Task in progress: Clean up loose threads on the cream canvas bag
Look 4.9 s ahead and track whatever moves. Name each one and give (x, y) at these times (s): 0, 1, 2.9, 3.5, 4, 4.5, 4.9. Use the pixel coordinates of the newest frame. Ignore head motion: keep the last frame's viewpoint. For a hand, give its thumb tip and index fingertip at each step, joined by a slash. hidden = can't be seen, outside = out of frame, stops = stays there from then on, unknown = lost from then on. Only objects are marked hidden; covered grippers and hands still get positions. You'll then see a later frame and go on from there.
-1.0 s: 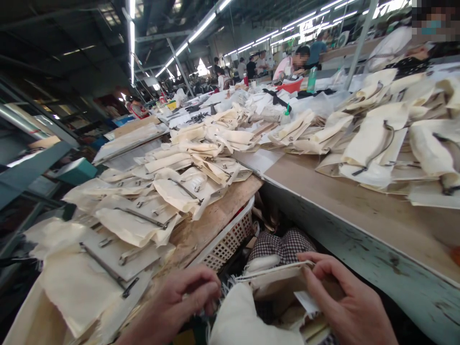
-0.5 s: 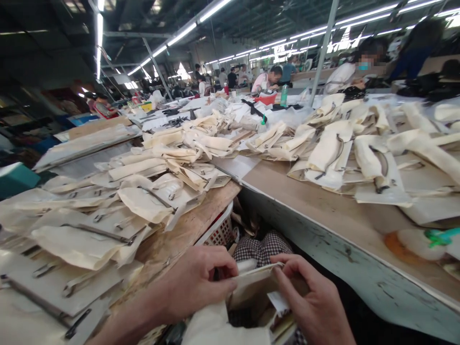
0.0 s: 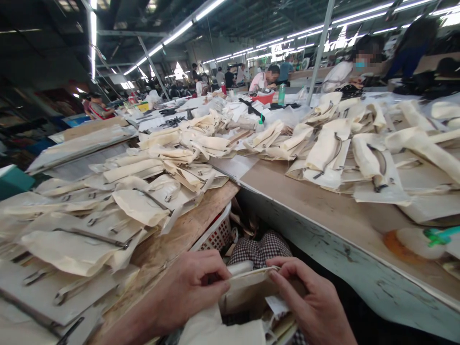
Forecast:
cream canvas bag: (244, 311) (237, 319) (245, 314) (251, 306) (265, 317) (269, 320) (265, 317)
left hand: (223, 285)/(228, 294) (241, 303)/(239, 284) (237, 271)/(240, 238) (234, 265)/(271, 250) (252, 270)/(286, 291) (288, 282)/(284, 280) (288, 278)/(285, 276)
right hand: (276, 275)/(281, 291) (275, 273)/(278, 287) (227, 262)/(238, 244) unknown

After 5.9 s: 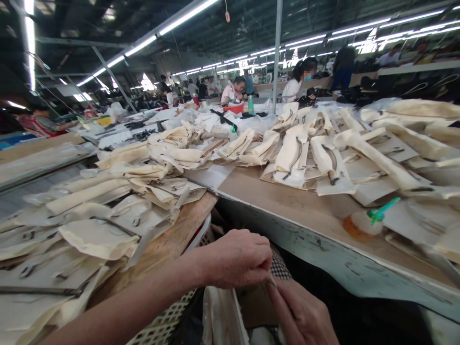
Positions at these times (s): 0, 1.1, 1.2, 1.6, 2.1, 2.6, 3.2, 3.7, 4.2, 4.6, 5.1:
cream canvas bag: (243, 311) (239, 287) (238, 288) (240, 290) (242, 292) (244, 298) (243, 297) (245, 296) (245, 300) (249, 311) (231, 288)
left hand: (264, 275)/(262, 274) (242, 255)/(244, 256) (242, 254)/(243, 255) (242, 250)/(241, 254) (239, 254)/(242, 256) (247, 276)/(260, 267) (253, 261)/(254, 264) (253, 260)/(257, 264) (263, 273)/(258, 251) (269, 274)/(259, 256) (236, 260)/(239, 253)

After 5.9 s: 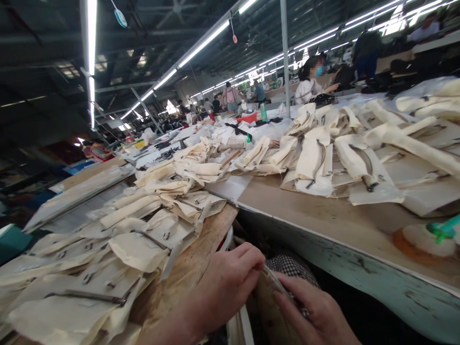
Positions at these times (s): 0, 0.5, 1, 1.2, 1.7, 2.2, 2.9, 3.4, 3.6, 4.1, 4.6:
cream canvas bag: (260, 312) (262, 319) (263, 325) (265, 324) (264, 322) (264, 324) (268, 317) (269, 317) (265, 314) (261, 310) (261, 309)
left hand: (256, 269)/(263, 275) (258, 271)/(262, 276) (257, 281)/(259, 289) (258, 290)/(262, 288) (262, 275)/(265, 284) (261, 290)/(266, 304) (265, 274)/(262, 284) (264, 273)/(262, 284) (264, 272)/(262, 284) (256, 271)/(261, 278) (255, 269)/(257, 278)
right hand: (278, 297)/(265, 277) (278, 301)/(265, 281) (276, 295)/(264, 281) (277, 295)/(265, 281) (277, 292)/(265, 278) (278, 292)/(265, 283) (279, 289)/(263, 273) (279, 291)/(262, 278) (273, 287)/(260, 281) (269, 285)/(258, 280) (270, 286)/(261, 290)

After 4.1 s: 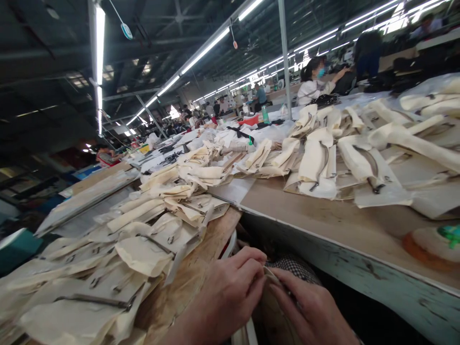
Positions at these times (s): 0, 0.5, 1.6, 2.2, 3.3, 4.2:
cream canvas bag: (266, 316) (266, 315) (268, 320) (270, 320) (266, 327) (272, 342)
left hand: (260, 276)/(266, 284) (259, 274)/(261, 283) (260, 280)/(265, 290) (260, 278)/(262, 287) (262, 278)/(268, 282) (240, 326)/(267, 308)
right hand: (273, 291)/(263, 285) (274, 292)/(266, 295) (276, 294)/(262, 280) (275, 295)/(261, 276) (278, 301)/(262, 285) (297, 302)/(276, 270)

